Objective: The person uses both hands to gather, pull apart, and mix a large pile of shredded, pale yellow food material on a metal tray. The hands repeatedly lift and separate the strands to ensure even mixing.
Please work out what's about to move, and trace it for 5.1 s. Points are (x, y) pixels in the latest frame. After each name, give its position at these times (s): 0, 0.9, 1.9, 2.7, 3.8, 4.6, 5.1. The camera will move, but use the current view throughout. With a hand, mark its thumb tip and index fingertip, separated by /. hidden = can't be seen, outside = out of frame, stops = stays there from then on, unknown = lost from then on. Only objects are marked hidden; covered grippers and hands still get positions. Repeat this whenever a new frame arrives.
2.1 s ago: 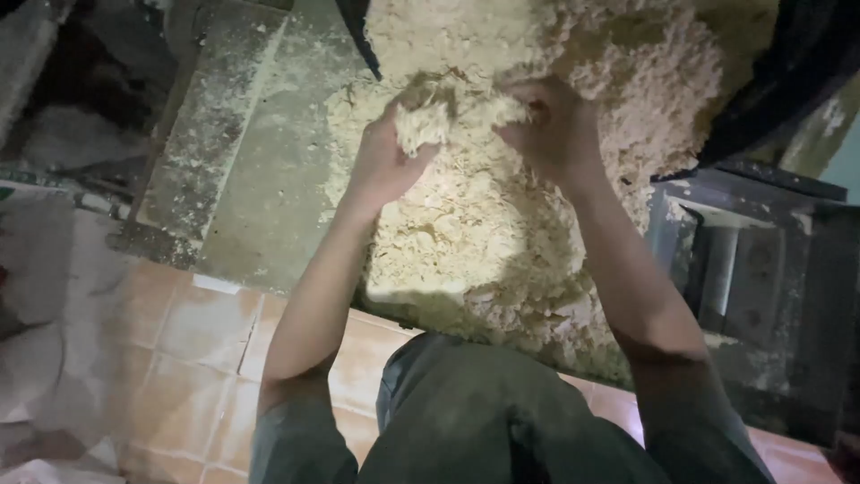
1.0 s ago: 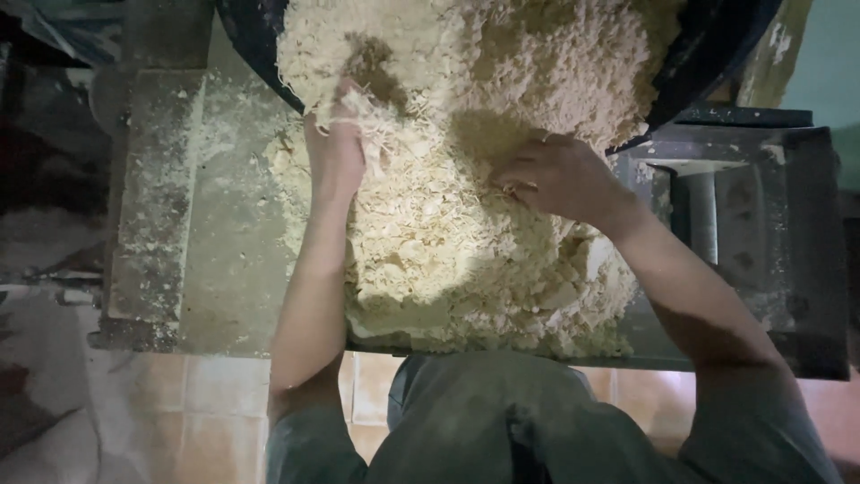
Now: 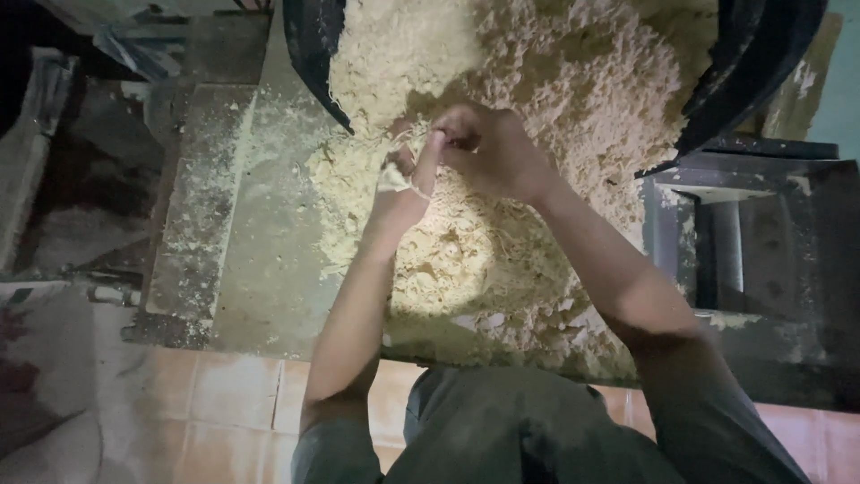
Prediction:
handful of dough strands: (400, 168) (387, 136) (411, 142) (414, 151) (401, 132) (340, 153) (344, 156)
left hand: (442, 142)/(427, 143) (394, 131)/(389, 123) (403, 139)/(391, 130) (394, 133)/(397, 123) (400, 132)/(393, 111) (339, 178)/(350, 138) (347, 168)/(345, 143)
right hand: (439, 156)/(439, 144) (441, 202)/(424, 165) (419, 153)/(412, 130) (435, 131)/(459, 95) (412, 146)/(408, 108) (429, 187)/(429, 186) (416, 271)/(414, 270)

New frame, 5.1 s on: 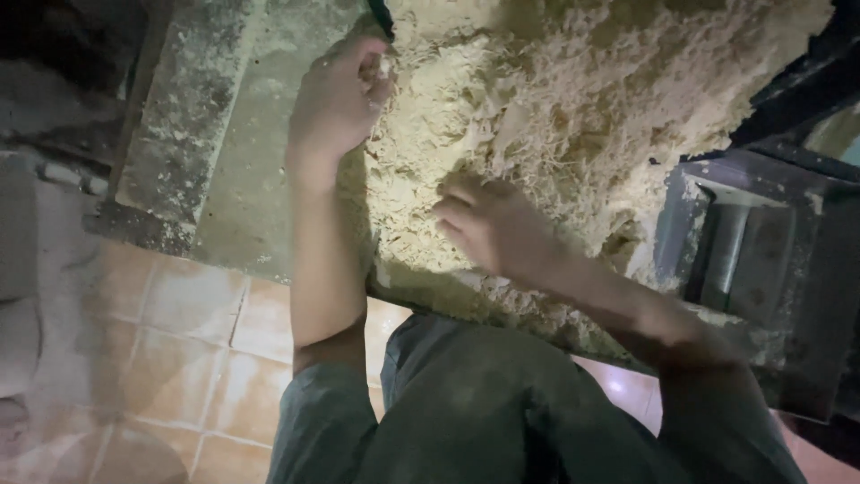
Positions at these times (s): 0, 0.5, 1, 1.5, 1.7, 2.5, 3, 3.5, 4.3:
small wad of dough strands: hidden hidden (490, 200) (445, 138) (479, 138) (438, 86) (460, 98) (464, 113) (466, 126)
left hand: (384, 83)/(387, 51) (447, 150)/(449, 130) (476, 189)/(478, 195) (435, 128)/(440, 124) (485, 137)/(510, 99) (453, 82)/(440, 73) (472, 103)/(478, 87) (463, 124)/(467, 107) (470, 123)/(471, 132)
right hand: (442, 217)/(440, 215) (481, 188)/(483, 166) (486, 201)/(494, 181) (535, 171)/(536, 103) (519, 146)/(505, 88) (519, 131)/(525, 110) (496, 125)/(506, 81) (476, 140)/(490, 119) (472, 153)/(476, 124)

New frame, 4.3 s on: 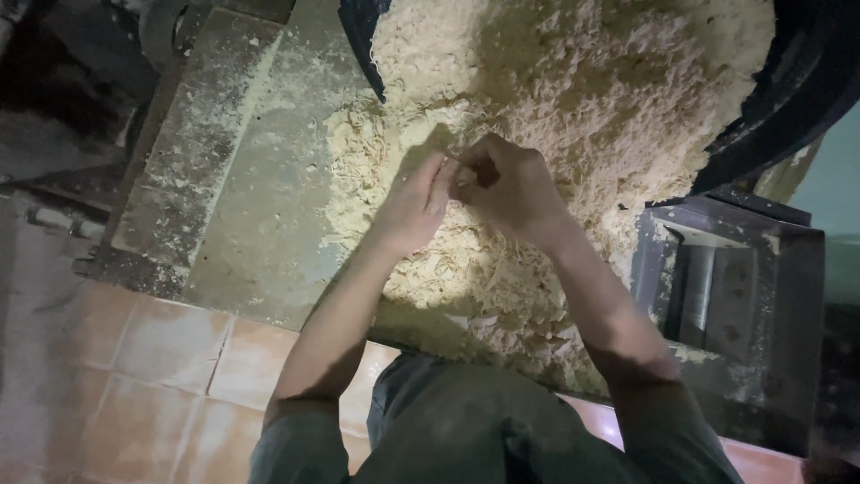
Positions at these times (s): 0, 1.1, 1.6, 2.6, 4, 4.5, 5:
small wad of dough strands: (454, 175) (456, 179) (389, 163) hidden hidden hidden hidden
left hand: (457, 173)/(458, 180) (451, 163)/(452, 160) (363, 140)/(389, 138) (367, 116)/(351, 100) (502, 120)/(512, 74) (831, 10)/outside (763, 63)/(726, 12)
right hand: (459, 199)/(463, 173) (440, 193)/(453, 164) (393, 181)/(405, 171) (576, 184)/(577, 177) (646, 255)/(659, 221) (641, 257)/(649, 236) (664, 255)/(669, 229)

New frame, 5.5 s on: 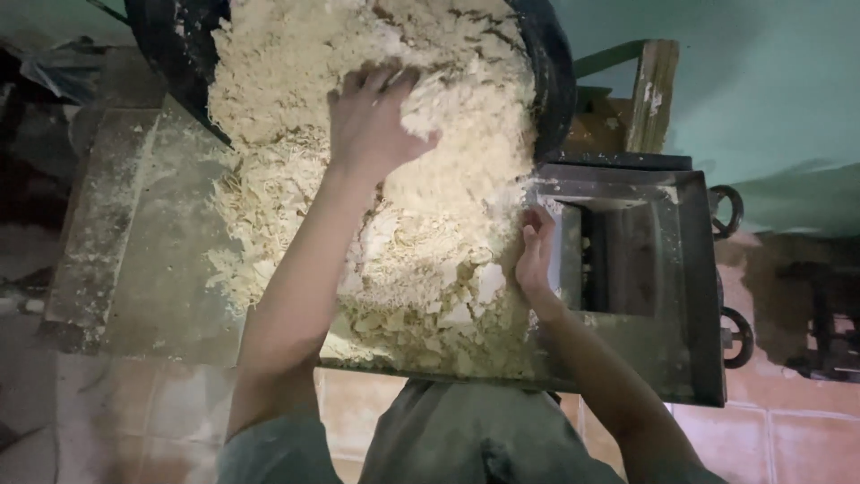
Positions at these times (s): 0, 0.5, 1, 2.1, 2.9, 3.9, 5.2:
pile of shredded pale dough: (390, 195) (393, 192) (394, 184) (388, 192) (399, 191) (392, 198) (343, 182)
left hand: (439, 134)/(415, 71) (378, 187)/(351, 139) (536, 67)/(527, 32) (450, 259)/(443, 220) (394, 157)/(366, 125) (343, 196)/(322, 172) (196, 114)/(233, 128)
right hand: (533, 227)/(537, 205) (530, 228)/(539, 204) (534, 208)/(532, 185) (544, 196)/(542, 181) (517, 231)/(520, 190) (501, 249)/(509, 221) (250, 157)/(266, 114)

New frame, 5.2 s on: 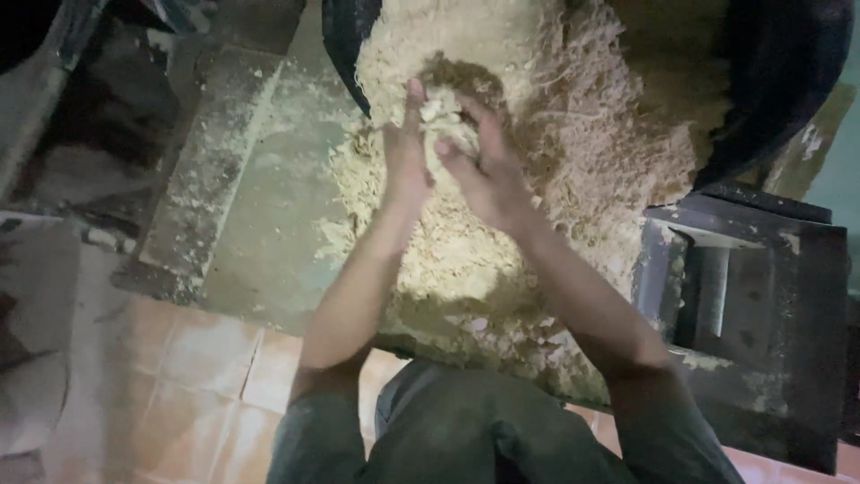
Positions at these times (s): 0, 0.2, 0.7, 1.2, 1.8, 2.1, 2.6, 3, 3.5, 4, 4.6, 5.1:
stretchy lump of pale dough: (446, 121) (440, 114) (435, 103) (358, 76) (435, 125) (451, 118) (482, 113) (475, 106) (478, 152) (461, 160) (487, 146) (501, 126)
left hand: (412, 84)/(400, 100) (420, 75)/(421, 108) (457, 82)/(433, 80) (381, 53)/(342, 73) (472, 118)/(415, 110) (476, 112)/(450, 123) (509, 108)/(483, 111) (494, 91)/(474, 92) (473, 115)/(413, 112) (491, 154)/(468, 152) (514, 150)/(492, 140) (515, 125)/(496, 112)
right hand: (442, 140)/(464, 95) (440, 132)/(458, 103) (497, 168)/(497, 146) (590, 196)/(593, 175) (480, 141)/(489, 120) (495, 165)/(492, 147) (527, 190)/(530, 175) (553, 218)/(553, 203) (546, 163)/(554, 146) (491, 188)/(504, 191) (524, 218)/(535, 231) (545, 225)/(551, 234)

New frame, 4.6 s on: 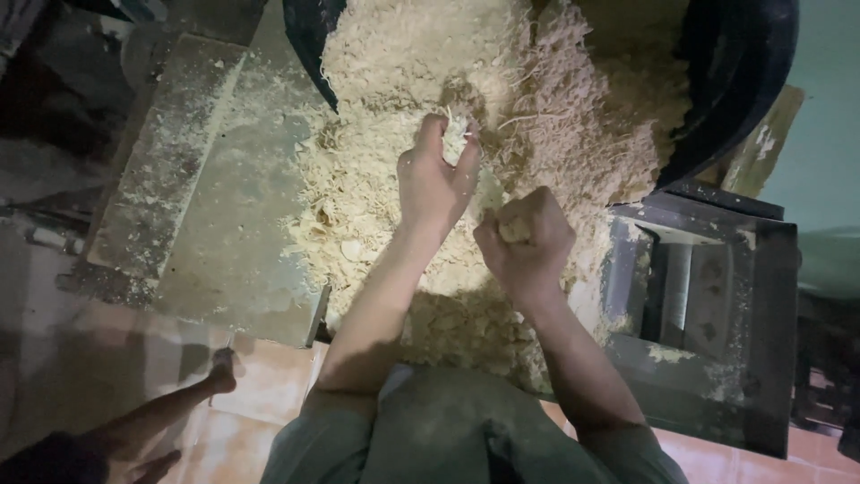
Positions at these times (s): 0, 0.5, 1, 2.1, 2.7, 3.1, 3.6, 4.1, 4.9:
stretchy lump of pale dough: (456, 140) (469, 119) (484, 102) (459, 161) (393, 108) (434, 155) (493, 268) (396, 199) (415, 193)
left hand: (482, 143)/(460, 134) (484, 119)/(465, 105) (495, 97)/(479, 79) (476, 159)/(457, 149) (386, 80)/(330, 80) (455, 159)/(421, 120) (515, 263)/(501, 240) (422, 198)/(396, 180) (427, 155)/(421, 167)
right hand: (494, 213)/(504, 226) (513, 220)/(518, 229) (536, 231)/(537, 239) (475, 216)/(486, 216) (486, 281)/(481, 292) (590, 211)/(601, 198) (511, 241)/(526, 242) (580, 275)/(598, 253) (497, 259)/(511, 242)

